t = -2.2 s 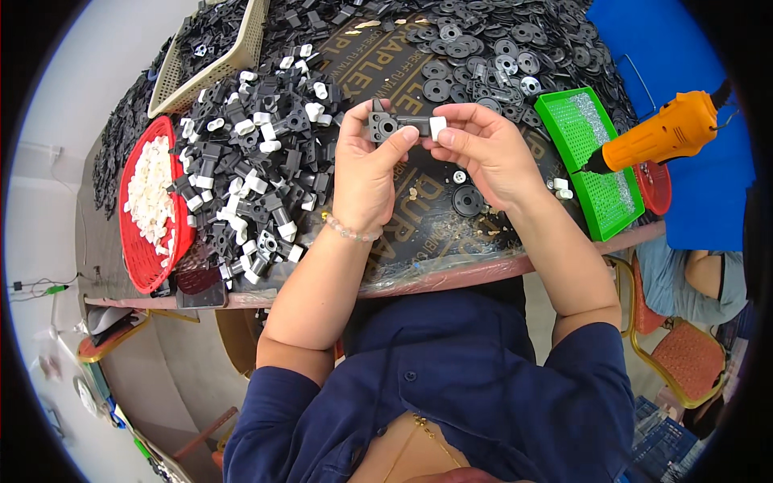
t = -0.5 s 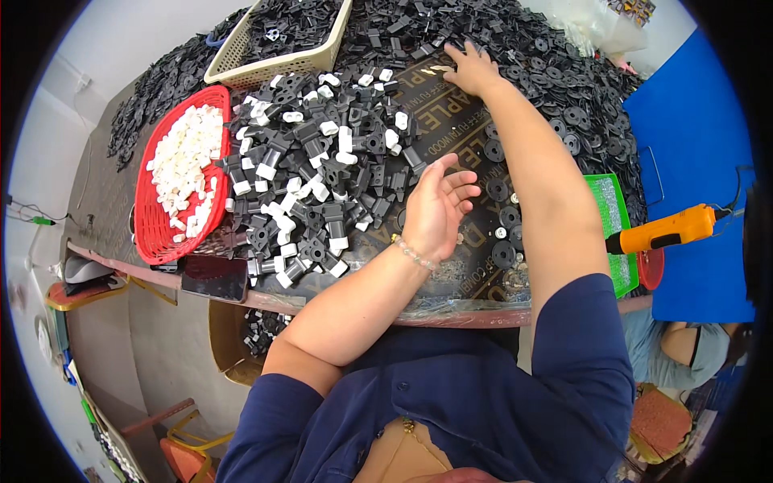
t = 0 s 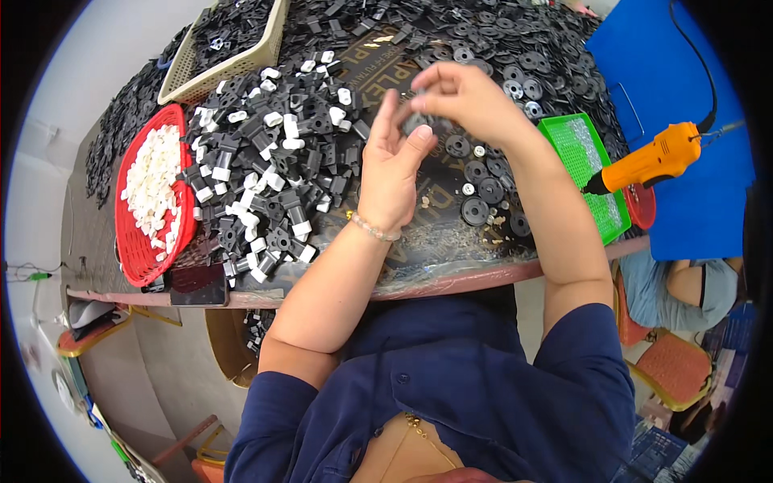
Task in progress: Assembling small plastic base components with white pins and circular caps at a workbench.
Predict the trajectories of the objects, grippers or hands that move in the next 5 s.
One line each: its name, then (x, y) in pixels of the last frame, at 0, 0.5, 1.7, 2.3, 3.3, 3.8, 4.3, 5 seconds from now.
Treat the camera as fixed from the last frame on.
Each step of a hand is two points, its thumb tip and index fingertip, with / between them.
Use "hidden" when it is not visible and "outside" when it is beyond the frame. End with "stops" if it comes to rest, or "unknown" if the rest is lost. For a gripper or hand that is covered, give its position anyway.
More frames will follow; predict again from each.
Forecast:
black plastic base half: (411, 118) (426, 138) (447, 153) (470, 156) (415, 134) (462, 142) (189, 94) hidden
black plastic base half: hidden hidden (459, 148) (472, 156) (415, 133) (462, 140) (189, 94) hidden
white plastic cap: hidden hidden hidden hidden (451, 146) (470, 180) hidden hidden
left hand: (424, 126)/(404, 95) (418, 147)/(421, 129) (442, 151)/(449, 129) (457, 171)/(455, 163) (434, 143)/(404, 117) (450, 153)/(450, 127) (207, 90)/(192, 78) (411, 52)/(411, 33)
right hand: (418, 101)/(409, 94) (491, 154)/(490, 134) (461, 164)/(466, 129) (496, 175)/(498, 162) (449, 152)/(447, 135) (457, 209)/(446, 123) (535, 129)/(533, 120) (520, 132)/(526, 115)

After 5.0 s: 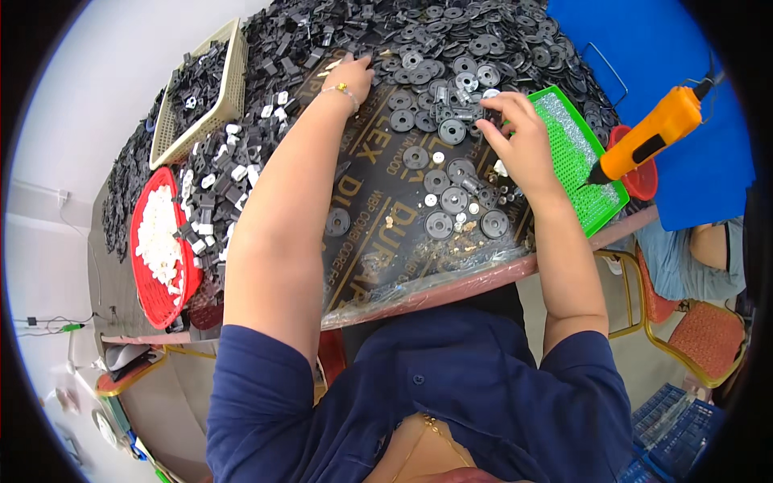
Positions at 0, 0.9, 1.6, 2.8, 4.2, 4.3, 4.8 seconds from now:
black plastic base half: hidden (410, 136) (407, 160) (370, 162) hidden hidden hidden
black plastic base half: (492, 117) (429, 134) (410, 159) (370, 161) hidden hidden hidden
left hand: (369, 68)/(365, 49) (396, 155)/(402, 127) (409, 183)/(405, 158) (373, 165)/(361, 144) (202, 130)/(195, 115) (272, 88)/(266, 75) (368, 70)/(359, 42)
right hand: (482, 127)/(485, 107) (441, 139)/(430, 101) (421, 153)/(412, 132) (411, 168)/(402, 152) (476, 100)/(474, 89) (489, 96)/(485, 88) (477, 108)/(473, 98)

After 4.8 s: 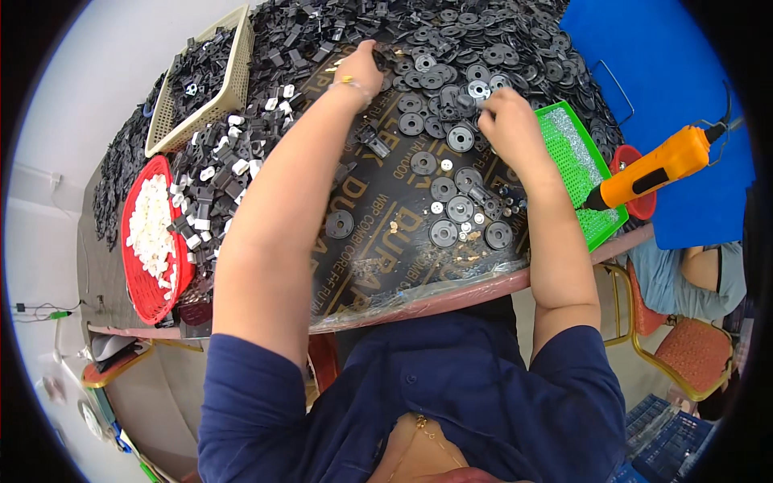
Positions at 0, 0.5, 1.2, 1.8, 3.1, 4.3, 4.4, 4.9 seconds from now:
black plastic base half: (380, 60) (399, 164) (399, 165) (402, 164) hidden (385, 159) (388, 159) (369, 152)
black plastic base half: hidden (417, 152) (403, 162) (404, 161) hidden (385, 157) (388, 158) (369, 152)
left hand: (376, 70)/(368, 41) (395, 164)/(400, 138) (383, 170)/(387, 153) (401, 181)/(396, 168) (434, 166)/(433, 163) (393, 176)/(377, 141) (389, 173)/(376, 143) (366, 160)/(359, 136)
right hand: (485, 117)/(482, 106) (432, 174)/(410, 137) (411, 174)/(407, 138) (424, 172)/(415, 157) (181, 236)/(167, 242) (490, 165)/(474, 140) (497, 155)/(478, 139) (410, 152)/(399, 144)

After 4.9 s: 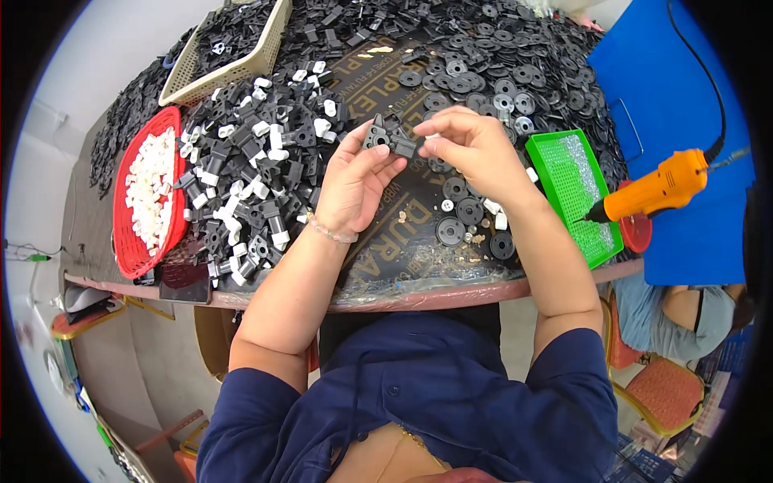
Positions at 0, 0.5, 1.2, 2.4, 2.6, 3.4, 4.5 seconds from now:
white plastic cap: (430, 145) (465, 153) (429, 153) hidden hidden hidden hidden
black plastic base half: hidden hidden hidden hidden hidden (347, 126) (398, 152)
left hand: (385, 145)/(380, 121) (383, 147)/(380, 124) (394, 154)/(382, 128) (355, 134)/(379, 132) (352, 136)/(388, 136) (344, 156)/(350, 136) (387, 146)/(391, 125)
right hand: (430, 144)/(420, 135) (476, 163)/(471, 154) (429, 152)/(427, 144) (419, 54)/(411, 49) (403, 105)/(371, 92) (495, 145)/(496, 130) (421, 162)/(415, 132)

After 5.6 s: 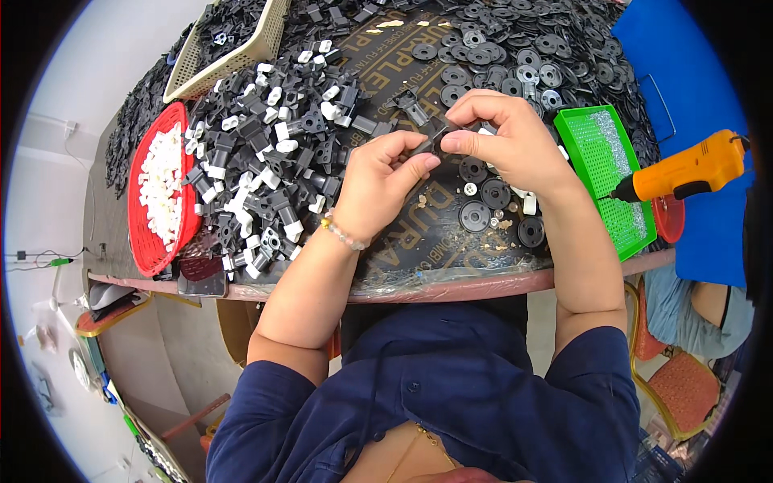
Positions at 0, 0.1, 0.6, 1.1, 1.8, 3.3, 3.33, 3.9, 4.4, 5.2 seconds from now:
black plastic base half: (432, 138) (430, 137) (379, 116) (381, 125) (264, 52) hidden hidden hidden hidden hidden
black plastic base half: (436, 135) (434, 135) (379, 116) (381, 125) (264, 52) hidden hidden hidden hidden hidden
white plastic cap: hidden hidden (475, 139) (420, 133) (259, 73) hidden hidden hidden hidden hidden
black plastic base half: (411, 107) (411, 107) (411, 107) (411, 107) hidden (403, 131) (404, 131) (394, 118) (407, 126) (429, 132)
black plastic base half: hidden hidden hidden hidden hidden hidden hidden hidden (423, 114) (433, 129)
left hand: (427, 165)/(428, 147) (430, 161)/(432, 149) (392, 123)/(374, 97) (402, 132)/(372, 111) (359, 119)/(397, 120) (388, 127)/(400, 119) (389, 128)/(400, 119) (378, 120)/(385, 105) (400, 128)/(409, 107) (431, 155)/(433, 136)
right hand: (449, 144)/(451, 128) (447, 142)/(450, 133) (476, 152)/(477, 133) (420, 134)/(419, 127) (258, 82)/(260, 40) (518, 110)/(521, 93) (519, 109)/(521, 92) (423, 135)/(426, 123) (431, 149)/(445, 125) (441, 137)/(440, 125)

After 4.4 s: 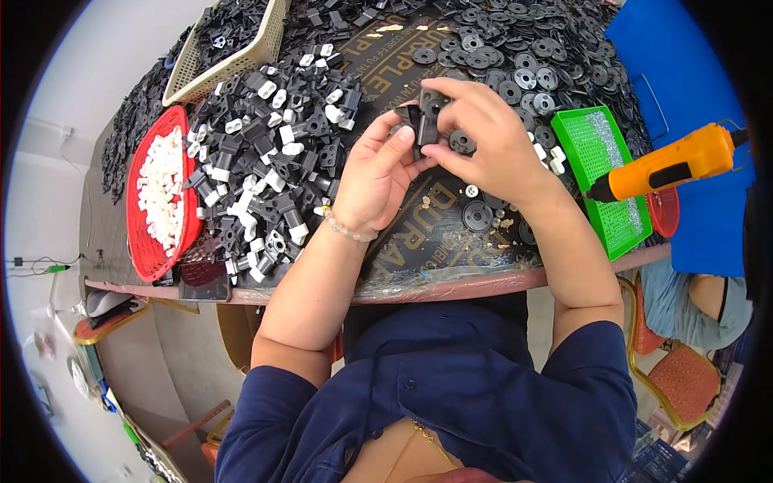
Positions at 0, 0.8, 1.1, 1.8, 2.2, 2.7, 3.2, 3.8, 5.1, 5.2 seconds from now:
black plastic base half: (412, 128) (434, 134) (422, 130) (383, 126) (386, 128) (310, 66) hidden hidden hidden hidden
black plastic base half: (430, 117) (437, 132) (423, 129) (382, 125) (386, 128) (310, 66) hidden hidden hidden hidden
white plastic cap: hidden hidden hidden (423, 123) (422, 135) (310, 97) hidden hidden hidden hidden
left hand: (407, 130)/(414, 109) (436, 157)/(437, 138) (421, 150)/(422, 137) (397, 128)/(377, 109) (409, 133)/(379, 114) (361, 117)/(394, 127) (373, 124)/(397, 124) (375, 125)/(394, 122) (372, 120)/(375, 99) (381, 126)/(385, 106)
right hand: (437, 150)/(451, 127) (446, 139)/(445, 128) (436, 125)/(436, 116) (430, 128)/(422, 110) (425, 139)/(417, 124) (299, 126)/(295, 60) (375, 26)/(367, 14) (379, 32)/(373, 26) (494, 57)/(499, 48) (504, 36)/(508, 29)

